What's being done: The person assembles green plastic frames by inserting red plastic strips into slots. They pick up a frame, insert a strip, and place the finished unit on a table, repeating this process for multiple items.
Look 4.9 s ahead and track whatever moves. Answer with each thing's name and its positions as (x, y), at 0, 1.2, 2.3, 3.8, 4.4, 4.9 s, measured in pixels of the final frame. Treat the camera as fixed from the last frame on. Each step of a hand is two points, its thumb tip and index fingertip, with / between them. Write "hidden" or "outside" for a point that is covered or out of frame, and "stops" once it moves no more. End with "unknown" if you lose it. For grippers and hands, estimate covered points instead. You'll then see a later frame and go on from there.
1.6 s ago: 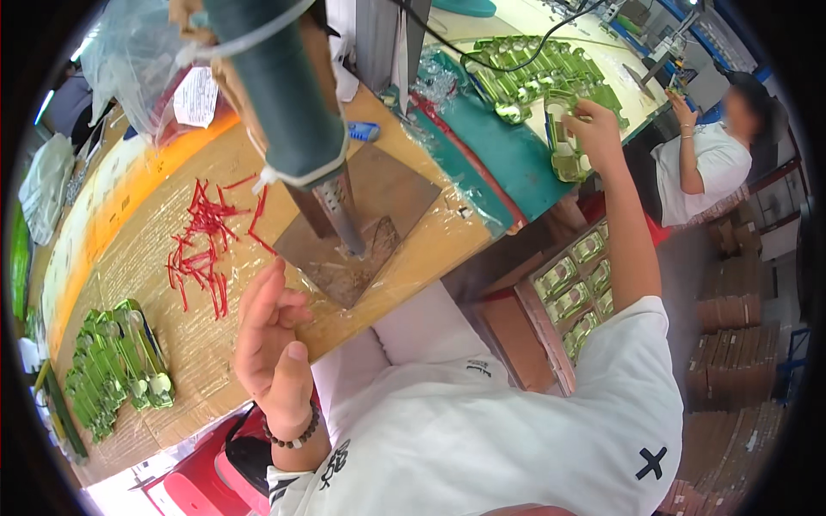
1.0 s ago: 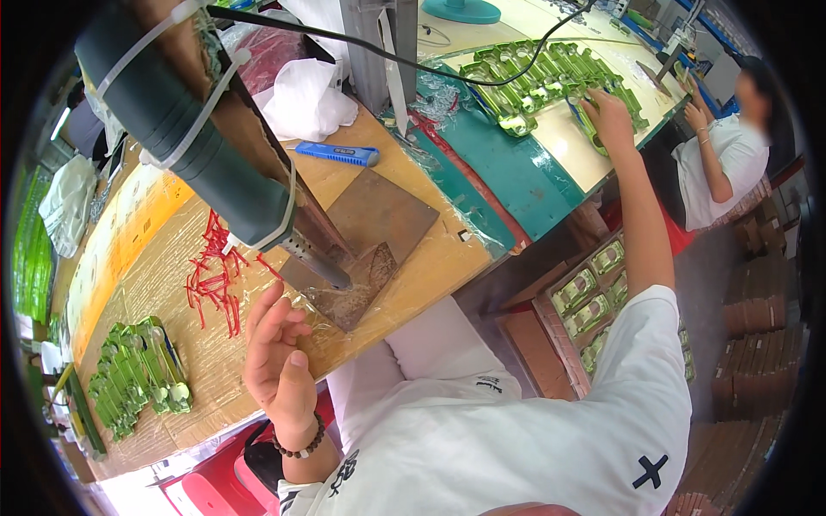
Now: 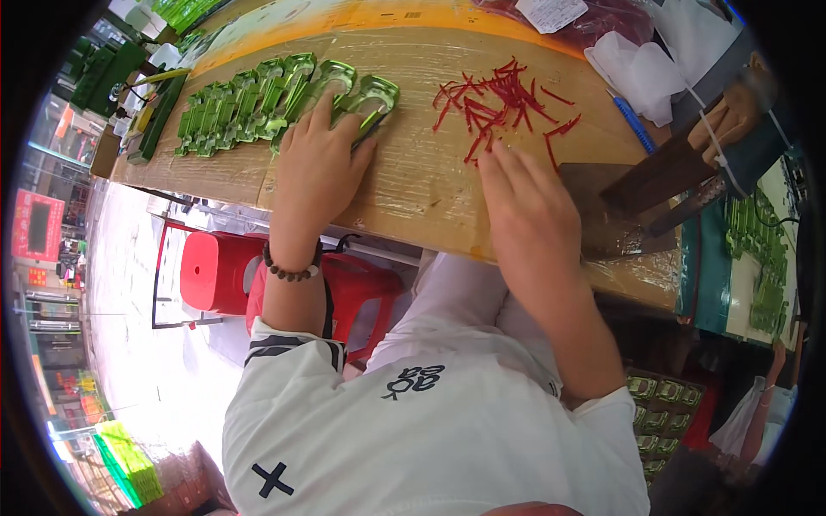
green plastic car frame: (361, 114) (451, 248) (517, 256) (679, 259) (684, 263) (685, 267)
red plastic strip: (489, 142) (539, 249) (524, 268) hidden hidden hidden
left hand: (370, 143)/(354, 112) (460, 322)/(493, 289) (480, 341)/(499, 298) (570, 275)/(605, 233) (574, 279)/(612, 234) (577, 288)/(613, 238)
right hand: (503, 194)/(497, 162) (546, 250)/(546, 216) (466, 321)/(532, 260) (645, 256)/(615, 226) (652, 256)/(622, 226) (653, 258)/(631, 230)

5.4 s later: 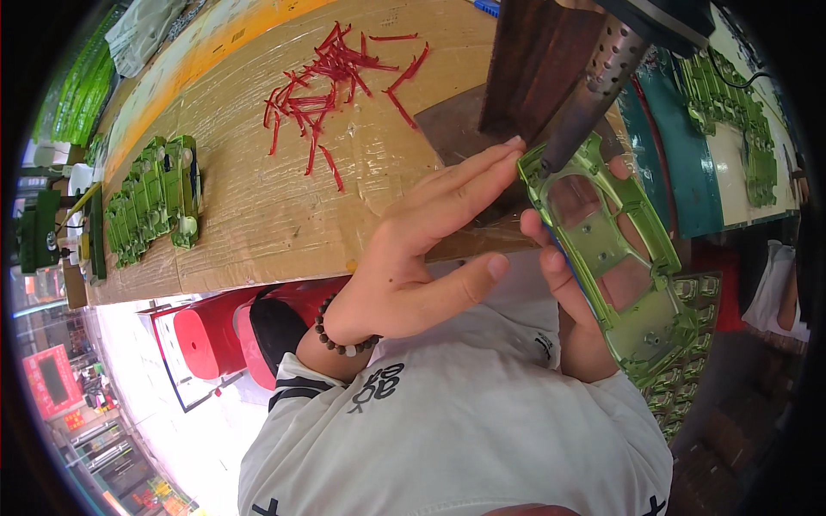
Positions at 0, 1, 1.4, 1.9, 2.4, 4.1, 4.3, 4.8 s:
green plastic car frame: (607, 255) (613, 251) (605, 247) (725, 187) (738, 156) hidden hidden hidden
green plastic car frame: (183, 191) (183, 191) (183, 191) (183, 191) (183, 191) (187, 188) (212, 180) (216, 173)
left hand: (494, 269)/(510, 165) (497, 277)/(518, 165) (492, 260)/(496, 157) (445, 233)/(444, 141) (446, 226)/(451, 150) (214, 199)/(194, 188) (233, 192)/(209, 207) (245, 193)/(176, 183)
right hand: (627, 172)/(573, 145) (635, 164)/(580, 139) (632, 175)/(581, 150) (734, 164)/(728, 154) (739, 125)/(753, 119) (760, 184)/(765, 173) (487, 345)/(492, 318) (377, 181)/(348, 144)

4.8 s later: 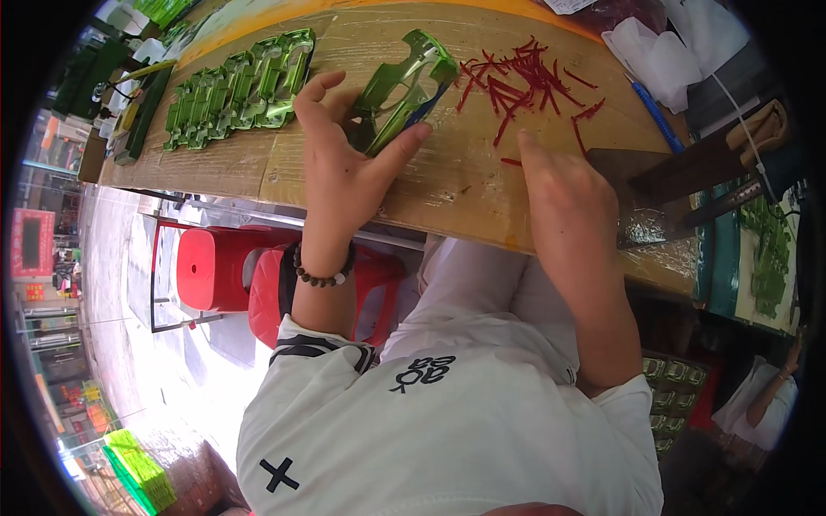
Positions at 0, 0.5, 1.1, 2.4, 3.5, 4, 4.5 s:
green plastic car frame: (400, 95) (501, 217) (520, 231) (587, 273) (697, 277) (701, 273) (704, 281)
red plastic strip: (515, 163) (580, 198) (577, 213) hidden hidden hidden hidden
left hand: (423, 130)/(346, 79) (493, 275)/(460, 194) (512, 286)/(472, 210) (527, 331)/(502, 254) (624, 289)/(639, 201) (604, 321)/(649, 226) (601, 328)/(651, 229)
right hand: (542, 182)/(530, 142) (577, 198)/(587, 169) (567, 231)/(582, 204) (543, 313)/(623, 263) (673, 236)/(641, 219) (674, 236)/(639, 220) (681, 241)/(639, 226)

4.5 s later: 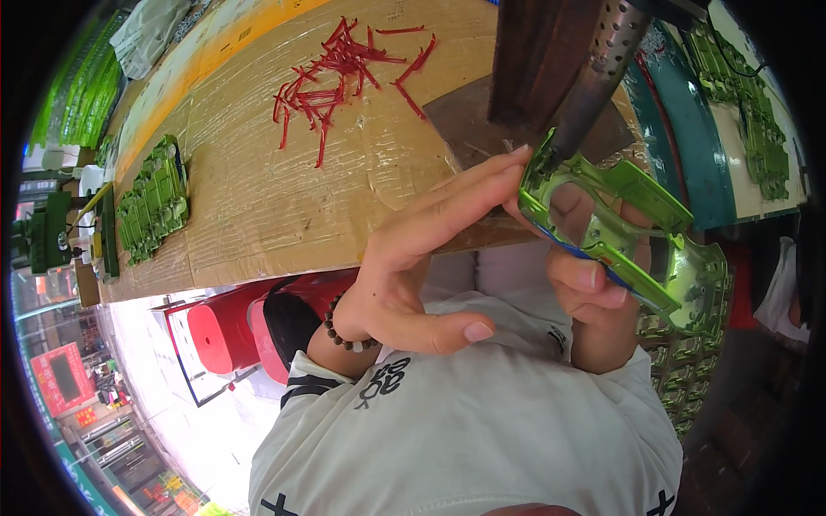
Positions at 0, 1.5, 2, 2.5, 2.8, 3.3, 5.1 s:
green plastic car frame: (622, 232) (634, 232) (638, 232) (624, 239) (708, 220) (735, 162) (767, 156)
left hand: (481, 331)/(517, 175) (515, 293)/(531, 148) unknown
right hand: (614, 157)/(520, 170) (642, 145)/(551, 132) (648, 145)/(561, 133) (658, 160)/(577, 135) (740, 177)/(690, 149) (740, 135)/(744, 137) (695, 62)/(694, 50)

